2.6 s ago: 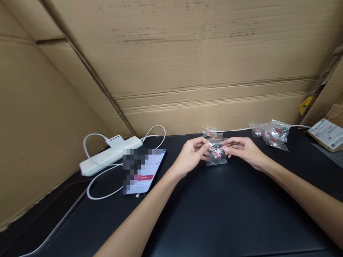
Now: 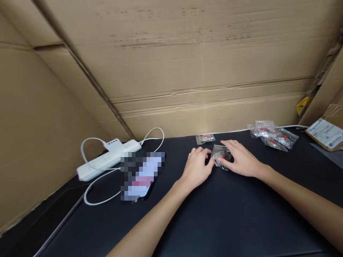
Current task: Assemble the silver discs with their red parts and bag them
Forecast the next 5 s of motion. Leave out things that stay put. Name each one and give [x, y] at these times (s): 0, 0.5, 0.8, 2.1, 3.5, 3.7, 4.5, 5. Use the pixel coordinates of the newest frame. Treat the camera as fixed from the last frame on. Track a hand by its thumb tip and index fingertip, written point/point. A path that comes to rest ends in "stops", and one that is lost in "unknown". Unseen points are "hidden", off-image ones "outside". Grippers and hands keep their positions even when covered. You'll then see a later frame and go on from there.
small clear zip bag: [221, 155] [220, 159] [221, 157] [220, 154] [212, 149] [213, 147] [215, 146] [212, 149]
silver disc: hidden [220, 163] [221, 162] [216, 159] [209, 150] [210, 148] [217, 147] [219, 150]
left hand: [214, 156]/[214, 155] [220, 157]/[221, 155] [221, 155]/[221, 154] [218, 155]/[219, 151] [211, 150]/[207, 144] [209, 146]/[207, 142] [214, 150]/[212, 138] [217, 151]/[214, 146]
right hand: [220, 159]/[218, 143] [223, 146]/[225, 150] [225, 143]/[228, 150] [230, 138]/[229, 142] [223, 147]/[225, 147] [221, 153]/[219, 150] [223, 148]/[223, 148] [223, 149]/[225, 151]

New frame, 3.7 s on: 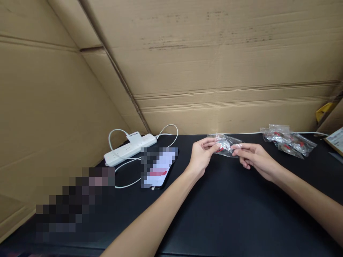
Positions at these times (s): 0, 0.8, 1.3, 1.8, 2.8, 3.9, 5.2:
small clear zip bag: [227, 146] [230, 144] [226, 148] [225, 146] [211, 144] stops
silver disc: [223, 146] [230, 146] [232, 150] [229, 150] [228, 153] [226, 147] [226, 151]
silver disc: hidden hidden hidden [239, 154] [239, 152] [229, 158] [229, 158]
small red loop: hidden hidden hidden hidden [228, 153] [229, 150] [242, 146]
left hand: [223, 145]/[220, 141] [228, 149]/[225, 137] [231, 150]/[227, 145] [225, 145]/[222, 142] [226, 156]/[228, 156] [231, 148]/[234, 151] [223, 152]/[226, 159]
right hand: [234, 152]/[231, 150] [236, 148]/[236, 148] [236, 149]/[238, 151] [236, 148]/[235, 150] [237, 145]/[233, 145] [237, 153]/[227, 145] [245, 146]/[245, 145]

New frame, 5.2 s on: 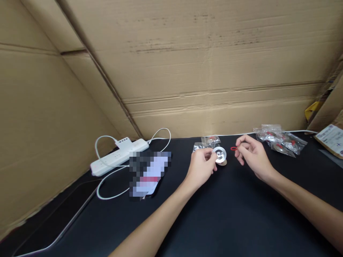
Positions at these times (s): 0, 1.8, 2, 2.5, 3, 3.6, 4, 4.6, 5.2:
silver disc: [219, 154] [224, 164] [225, 162] [223, 161] [222, 155] stops
small red loop: [234, 148] hidden hidden [227, 153] [228, 153] [226, 153] [226, 154] stops
left hand: [216, 155]/[219, 162] [214, 162]/[209, 170] [226, 152]/[221, 163] [221, 158]/[223, 162] [224, 150]/[225, 153] [225, 151]/[226, 154] [224, 151]/[226, 153] [226, 157]/[229, 153] [227, 159]/[225, 159]
right hand: [237, 148]/[238, 147] [225, 159]/[225, 164] [225, 157]/[225, 163] [228, 149]/[230, 156] [225, 155]/[223, 153] [228, 156]/[222, 156] [229, 154]/[224, 156] [230, 155]/[225, 157] [228, 157]/[224, 159]

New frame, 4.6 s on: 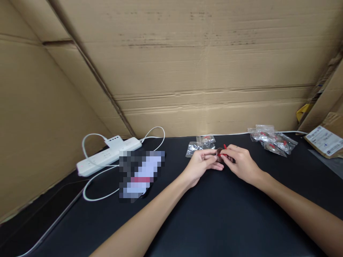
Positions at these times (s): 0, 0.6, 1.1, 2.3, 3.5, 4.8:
silver disc: [219, 154] [218, 155] [219, 156] [217, 164] [215, 166] [215, 166]
silver disc: [233, 152] [233, 152] [233, 152] [233, 152] [215, 151] [218, 150]
small red loop: [221, 155] [221, 156] [224, 157] [217, 164] [215, 167] [215, 167]
small red loop: [225, 146] [223, 148] [225, 142] [234, 138] [231, 140] [219, 150]
left hand: [221, 157]/[223, 153] [222, 159]/[220, 159] [220, 158]/[219, 160] [215, 158]/[215, 161] [212, 148]/[210, 150] [218, 149]/[221, 142]
right hand: [224, 155]/[219, 157] [222, 157]/[218, 159] [218, 164]/[217, 151] [228, 147]/[227, 146] [231, 143]/[229, 137] [226, 154]/[220, 154]

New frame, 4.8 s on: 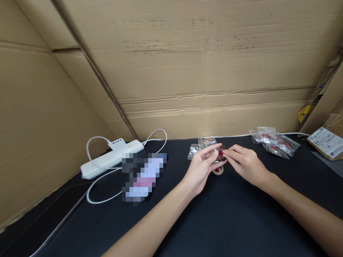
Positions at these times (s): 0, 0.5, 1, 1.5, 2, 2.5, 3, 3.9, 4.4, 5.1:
silver disc: [218, 168] [218, 168] [218, 168] [218, 168] [218, 168] [218, 168] [218, 168] [218, 165] [219, 160] [218, 154]
silver disc: [220, 153] [222, 155] [222, 154] [222, 154] [222, 155] [224, 157] [230, 152] [228, 149] [228, 147] [219, 152]
small red loop: [218, 170] [218, 170] [218, 170] [218, 170] [218, 170] [218, 170] [218, 170] [218, 164] [219, 161] hidden
small red loop: [221, 153] [224, 153] [228, 154] [231, 155] [228, 155] [225, 156] [221, 154] [228, 150] [229, 145] [225, 145]
left hand: [220, 151]/[223, 144] [224, 154]/[224, 147] [227, 157]/[223, 152] [224, 155]/[222, 152] [225, 154]/[223, 156] [224, 155]/[223, 160] [219, 151]/[219, 157] [220, 165]/[219, 164] [216, 151]/[220, 158] [217, 149]/[222, 150]
right hand: [228, 156]/[222, 156] [228, 157]/[223, 158] [225, 155]/[223, 157] [226, 155]/[223, 156] [228, 156]/[221, 156] [221, 166]/[217, 147] [225, 155]/[228, 154] [228, 148]/[226, 149] [228, 149]/[225, 144] [223, 158]/[215, 148]

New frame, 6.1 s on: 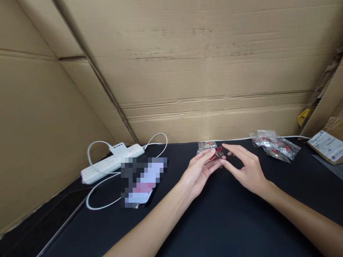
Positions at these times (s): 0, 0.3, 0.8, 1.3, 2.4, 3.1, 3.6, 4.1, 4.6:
small clear zip bag: [204, 153] [204, 153] [204, 153] [213, 160] [216, 164] [215, 178] [215, 174] [220, 175] [220, 164]
silver disc: [218, 155] [224, 158] [221, 154] [235, 142] [225, 157] [220, 167] [218, 161] [219, 165] [219, 171]
silver disc: [219, 153] [224, 156] [222, 153] [235, 141] [225, 156] [220, 166] [219, 161] [220, 165] [219, 170]
small red loop: hidden [223, 160] [222, 159] [236, 143] [227, 162] [226, 172] [225, 161] [224, 165] [219, 172]
small red loop: [219, 150] [224, 156] [230, 148] [235, 142] [226, 161] [225, 161] [224, 160] [222, 166] [219, 171]
left hand: [216, 150]/[217, 149] [221, 153]/[223, 154] [215, 150]/[222, 153] [204, 149]/[203, 152] [216, 169]/[213, 160] [223, 172]/[224, 167] [224, 165]/[221, 160] [228, 169]/[227, 164] [223, 159]/[217, 154]
right hand: [225, 161]/[221, 145] [221, 163]/[217, 152] [225, 160]/[219, 152] [234, 146]/[233, 143] [225, 162]/[225, 162] [225, 174]/[223, 171] [226, 162]/[225, 157] [224, 166]/[223, 163] [224, 163]/[222, 152]

